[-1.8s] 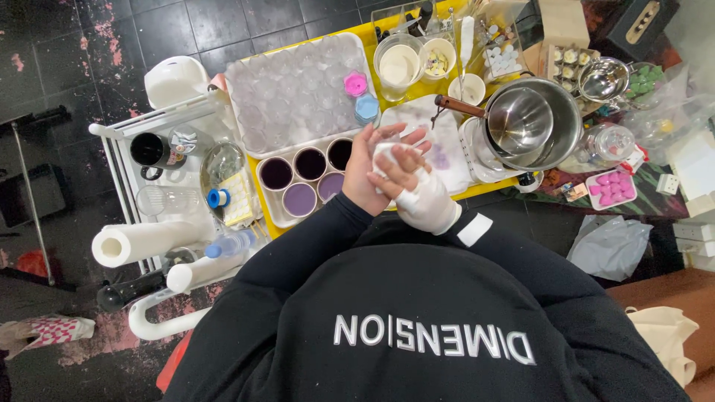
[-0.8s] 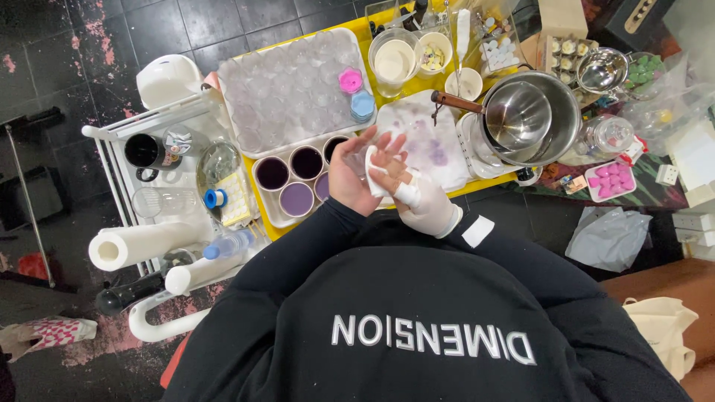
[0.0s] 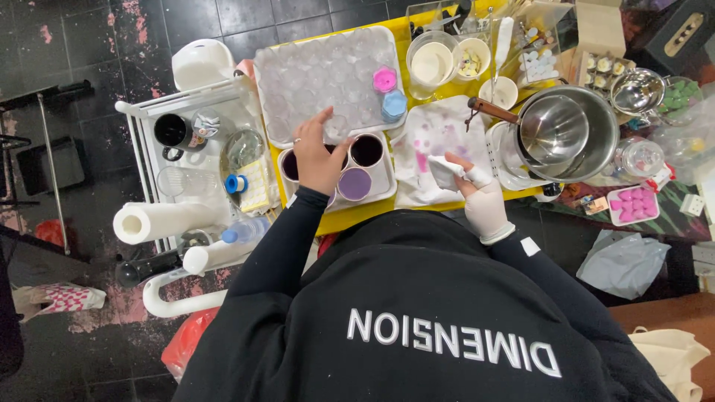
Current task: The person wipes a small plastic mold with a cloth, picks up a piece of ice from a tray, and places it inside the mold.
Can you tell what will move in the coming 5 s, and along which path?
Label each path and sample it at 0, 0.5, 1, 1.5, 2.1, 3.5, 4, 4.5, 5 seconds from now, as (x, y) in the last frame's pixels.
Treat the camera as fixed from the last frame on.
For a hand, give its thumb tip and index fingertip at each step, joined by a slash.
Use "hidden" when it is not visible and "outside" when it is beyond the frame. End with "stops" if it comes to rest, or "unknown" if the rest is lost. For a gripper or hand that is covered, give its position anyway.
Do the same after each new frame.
white wiping cloth: (445, 171) (448, 173) (447, 172) (444, 172) (425, 143) (421, 161) (446, 162) (412, 182) (476, 144)
small clear plastic mold: hidden hidden hidden hidden (387, 139) hidden (427, 169) (413, 159) (416, 149)
left hand: (349, 139)/(327, 107) (336, 134)/(316, 104) (315, 133)/(290, 109) (313, 140)/(289, 119) (374, 131)/(387, 110) (405, 142)/(435, 134) (404, 142)/(437, 143) (391, 134)/(430, 139) (401, 131)/(420, 122)
right hand: (454, 175)/(447, 157) (458, 177)/(453, 158) (457, 175)/(450, 157) (454, 176)/(446, 157) (434, 160)/(425, 141) (420, 186)/(407, 168) (452, 188)/(439, 170) (418, 206)/(396, 197) (481, 178)/(470, 155)

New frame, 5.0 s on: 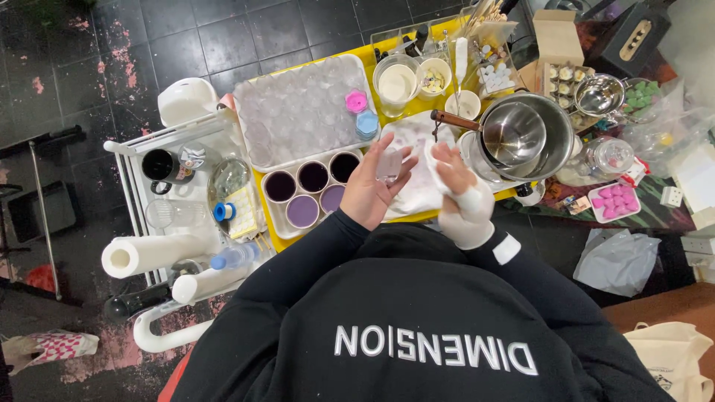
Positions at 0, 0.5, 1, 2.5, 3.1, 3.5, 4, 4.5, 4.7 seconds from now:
white wiping cloth: (442, 154) (396, 204) (393, 175) (388, 198) (392, 179) (435, 167) (439, 189) (447, 197) (432, 205)
small clear plastic mold: (390, 163) (382, 159) hidden (387, 170) (390, 175) (392, 179) (423, 206) (430, 218) (359, 177)
left hand: (373, 147)/(392, 138) (351, 141)/(387, 137) (374, 149)/(408, 147) (362, 148)/(403, 147) (365, 146)/(418, 158) (365, 173)/(388, 142) (438, 208)/(427, 174) (442, 217)/(439, 193) (377, 189)/(364, 154)
right hand: (452, 185)/(437, 165) (407, 212)/(390, 206) (396, 198)/(377, 186) (407, 216)/(378, 215) (405, 199)/(375, 189) (443, 171)/(436, 150) (421, 202)/(408, 180) (443, 197)/(415, 190) (440, 197)/(417, 185)

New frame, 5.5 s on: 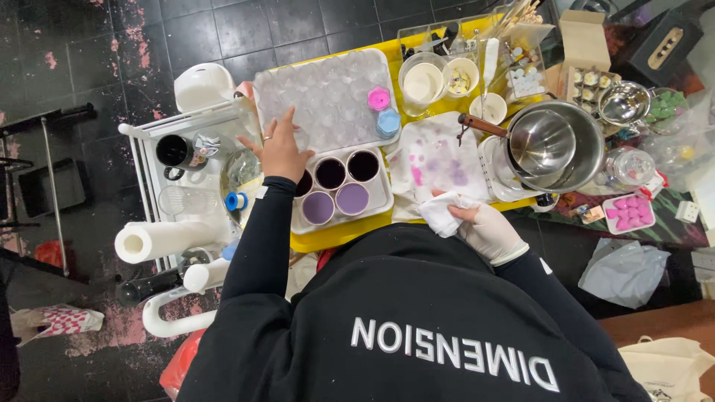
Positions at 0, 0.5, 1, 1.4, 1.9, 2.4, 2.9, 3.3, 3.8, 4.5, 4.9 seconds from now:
white wiping cloth: (442, 212) (436, 210) (432, 211) (430, 202) (450, 197) (493, 218) (504, 218) (505, 217) (473, 176) (450, 174) (442, 219)
small clear plastic mold: hidden hidden hidden (340, 162) (447, 198) (494, 210) (507, 211) (508, 209) (473, 170) (429, 169) (429, 172)
left hand: (313, 155)/(292, 109) (308, 157)/(275, 114) (288, 161)/(246, 119) (341, 182)/(312, 125) (451, 223)/(452, 145) (502, 161)/(513, 126) (512, 191)/(560, 178) (515, 161)/(533, 110) (476, 199)/(446, 143) (431, 162)/(434, 132) (399, 150)/(422, 134)
right hand: (452, 207)/(435, 193) (445, 203)/(429, 191) (440, 203)/(426, 194) (438, 195)/(422, 189) (480, 183)/(433, 171) (524, 200)/(487, 190) (537, 205)/(506, 195) (537, 202)/(504, 189) (493, 174)/(484, 147) (443, 186)/(447, 165) (448, 231)/(432, 220)

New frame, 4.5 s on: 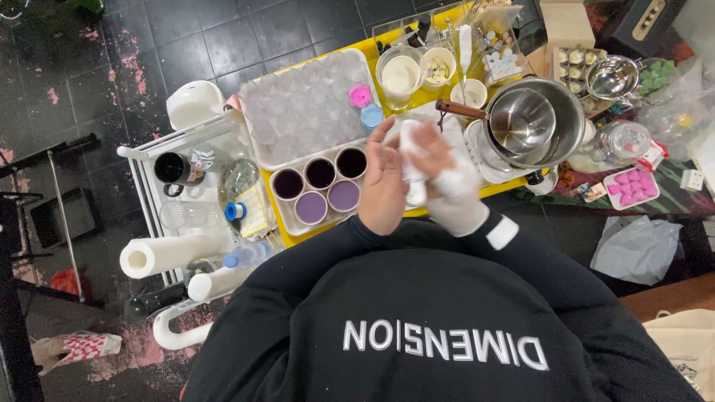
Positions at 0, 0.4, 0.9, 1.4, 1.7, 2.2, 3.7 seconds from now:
white wiping cloth: (412, 159) (411, 205) (413, 193) (437, 184) (436, 193) (411, 161) (412, 160)
small clear plastic mold: (391, 156) (393, 160) (384, 164) (415, 198) (404, 190) (393, 164) hidden
left hand: (390, 148)/(392, 120) (359, 141)/(383, 124) (392, 157)/(380, 129) (444, 210)/(427, 166) (431, 197)/(401, 142) (413, 178)/(374, 119) (269, 159)/(231, 128)
right hand: (409, 172)/(405, 150) (420, 216)/(401, 206) (440, 202)/(407, 191) (435, 186)/(413, 167) (444, 189)/(425, 173) (416, 178)/(407, 149) (418, 157)/(416, 139)

